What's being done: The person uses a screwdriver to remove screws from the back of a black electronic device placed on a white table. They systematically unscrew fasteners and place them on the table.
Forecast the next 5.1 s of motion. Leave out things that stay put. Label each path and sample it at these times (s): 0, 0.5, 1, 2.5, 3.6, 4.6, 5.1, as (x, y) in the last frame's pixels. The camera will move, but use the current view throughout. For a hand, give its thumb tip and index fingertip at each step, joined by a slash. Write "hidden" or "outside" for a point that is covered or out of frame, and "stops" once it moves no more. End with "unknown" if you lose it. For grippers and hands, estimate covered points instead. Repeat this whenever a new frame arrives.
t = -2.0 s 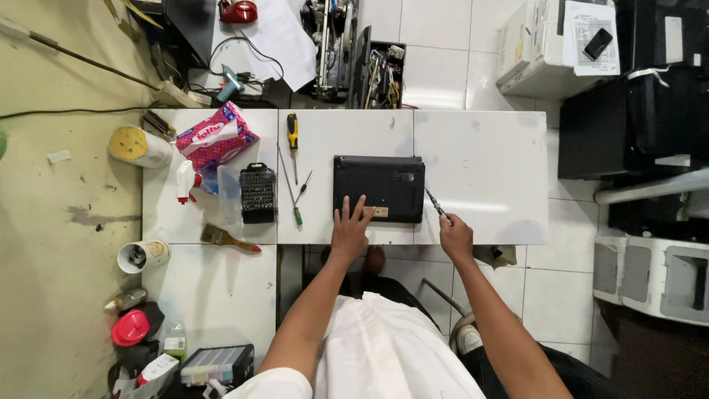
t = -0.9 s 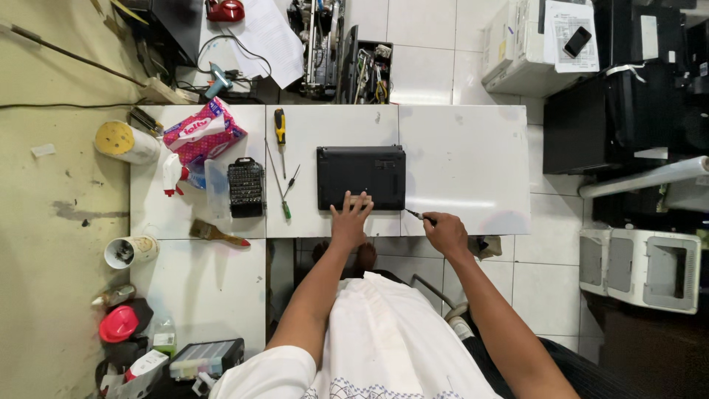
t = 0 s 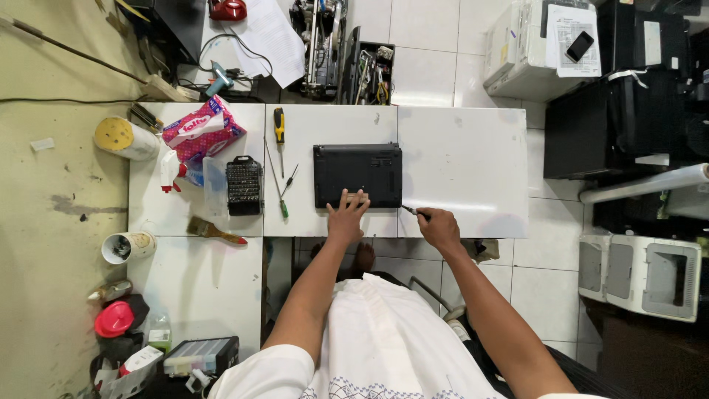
right hand: (421, 216)/(418, 211) (411, 205)/(414, 213) (415, 204)/(420, 208) (410, 202)/(410, 203) (405, 198)/(412, 194) (412, 198)/(417, 203) (412, 201)/(413, 202)

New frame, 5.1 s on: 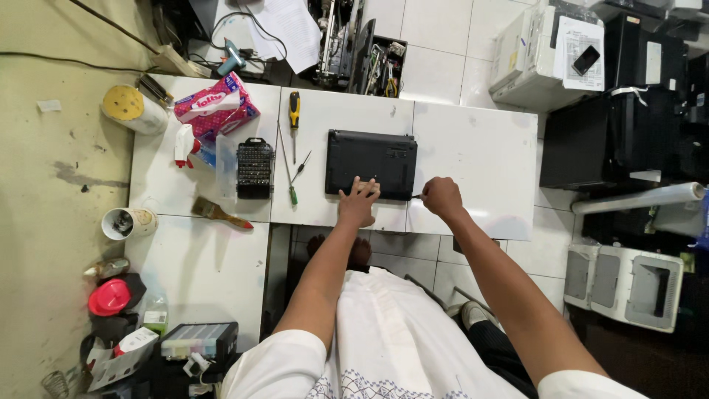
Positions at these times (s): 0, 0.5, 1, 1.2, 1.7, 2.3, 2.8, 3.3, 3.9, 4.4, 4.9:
left hand: (372, 219)/(377, 194) (372, 219)/(377, 193) (371, 218)/(377, 194) (371, 217)/(378, 193) (346, 195)/(349, 172) stops

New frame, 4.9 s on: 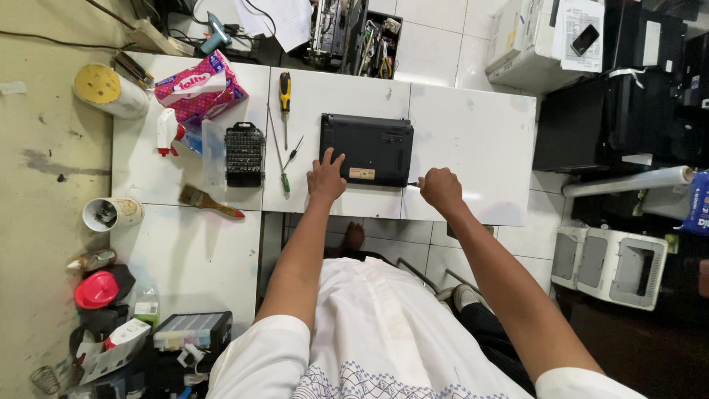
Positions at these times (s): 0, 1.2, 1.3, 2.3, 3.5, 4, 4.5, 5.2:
black and silver precision screwdriver: (419, 184) (424, 183) (424, 182) (452, 153) (484, 171) (438, 176) (408, 190) (406, 186)
left hand: (341, 180)/(341, 158) (342, 180)/(342, 158) (346, 179)/(344, 157) (412, 164)/(412, 162) (410, 159)/(416, 151) (340, 185)/(332, 162) (341, 193)/(329, 170) (341, 203)/(347, 169)
right hand: (424, 182)/(428, 185) (428, 186)/(424, 180) (429, 186)/(424, 180) (461, 160)/(461, 151) (490, 178)/(492, 172) (442, 181)/(442, 178) (411, 192)/(411, 188) (410, 191)/(410, 186)

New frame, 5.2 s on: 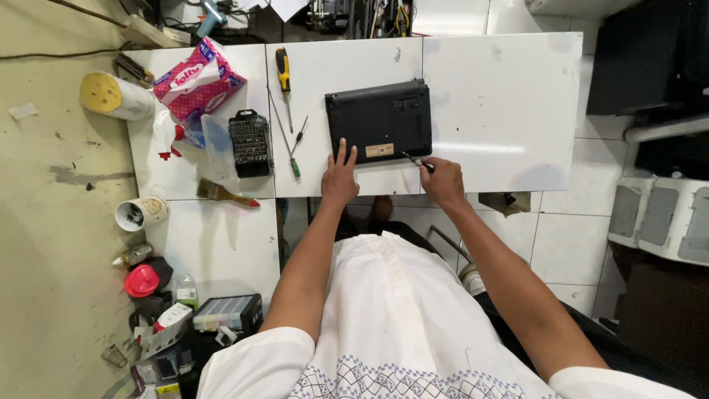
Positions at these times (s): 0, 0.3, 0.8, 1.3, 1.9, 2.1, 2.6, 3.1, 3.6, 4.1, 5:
black and silver precision screwdriver: (419, 162) (396, 172) (383, 168) (374, 155) (372, 153) (364, 150) (370, 156) (371, 156) (370, 154) (376, 156) (393, 166)
left hand: (351, 186)/(354, 149) (352, 186)/(353, 150) (346, 182)/(352, 151) (341, 184)/(349, 151) (343, 183)/(348, 150) (342, 183)/(348, 150) (344, 182)/(348, 150) (344, 180)/(348, 150) (345, 179)/(348, 150) (344, 180)/(348, 150) (364, 170)/(362, 157)
right hand: (423, 167)/(423, 161) (398, 175)/(397, 169) (386, 170)/(387, 169) (381, 168)/(379, 165) (379, 150)/(381, 161) (373, 155)/(371, 158) (373, 155)/(378, 152) (375, 153)/(382, 157) (375, 152)/(373, 149) (378, 155)/(385, 156) (395, 168)/(396, 163)

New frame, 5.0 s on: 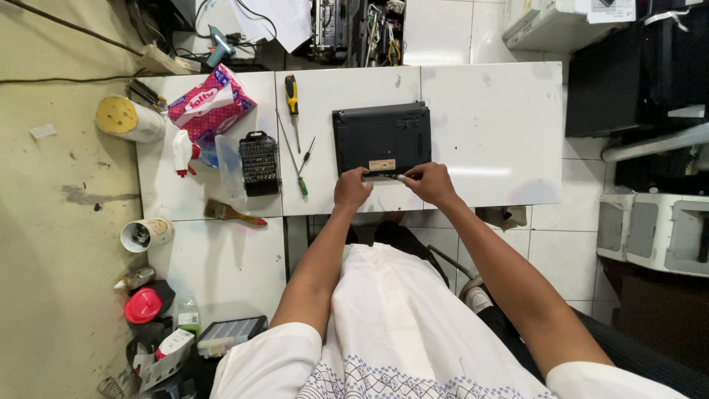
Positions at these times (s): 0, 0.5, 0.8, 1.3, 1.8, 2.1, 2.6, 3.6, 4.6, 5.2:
black and silver precision screwdriver: (401, 177) (428, 177) (466, 181) (482, 190) (428, 168) (387, 175) (364, 186) (341, 179) (338, 179) (345, 174)
tiny black screw: hidden (405, 169) (421, 161) (449, 147) (476, 132) stops
left hand: (370, 184)/(368, 172) (406, 166)/(403, 165) (428, 162)/(426, 160) (429, 163)/(429, 161) (348, 186)/(330, 171) (348, 187)/(337, 173) (342, 190)/(341, 177) (337, 182)/(332, 173) (344, 185)/(344, 188) (349, 174)/(350, 169)
right hand: (403, 179)/(403, 174) (432, 181)/(433, 174) (467, 185)/(469, 181) (483, 194)/(485, 189) (432, 175)/(434, 171) (387, 180)/(387, 173) (368, 188)/(364, 183) (350, 177)/(352, 181) (332, 172)/(342, 167) (363, 156)/(366, 137)

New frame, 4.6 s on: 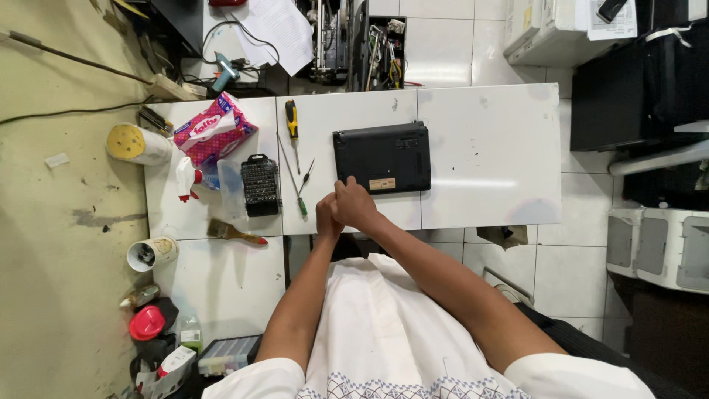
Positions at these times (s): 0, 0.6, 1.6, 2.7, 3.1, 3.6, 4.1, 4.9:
black laptop: (382, 158) (382, 158) (374, 158) (367, 160) (370, 175) (368, 174) (369, 187) (367, 182)
black and silver precision screwdriver: (337, 198) (343, 193) (350, 203) (414, 205) (430, 167) (433, 157) (419, 148) (418, 147)
left hand: (344, 203)/(343, 206) (348, 193)/(349, 188) (359, 172)/(360, 144) (361, 170)/(335, 180) (382, 202)/(377, 216) (362, 211)/(375, 170) (381, 220)/(375, 180) (377, 216)/(372, 177)
right hand: (330, 193)/(340, 187) (359, 178)/(363, 159) (352, 210)/(355, 217) (420, 211)/(416, 210) (435, 168)/(433, 167) (439, 157)/(439, 161) (423, 144)/(431, 145) (422, 148)/(426, 145)

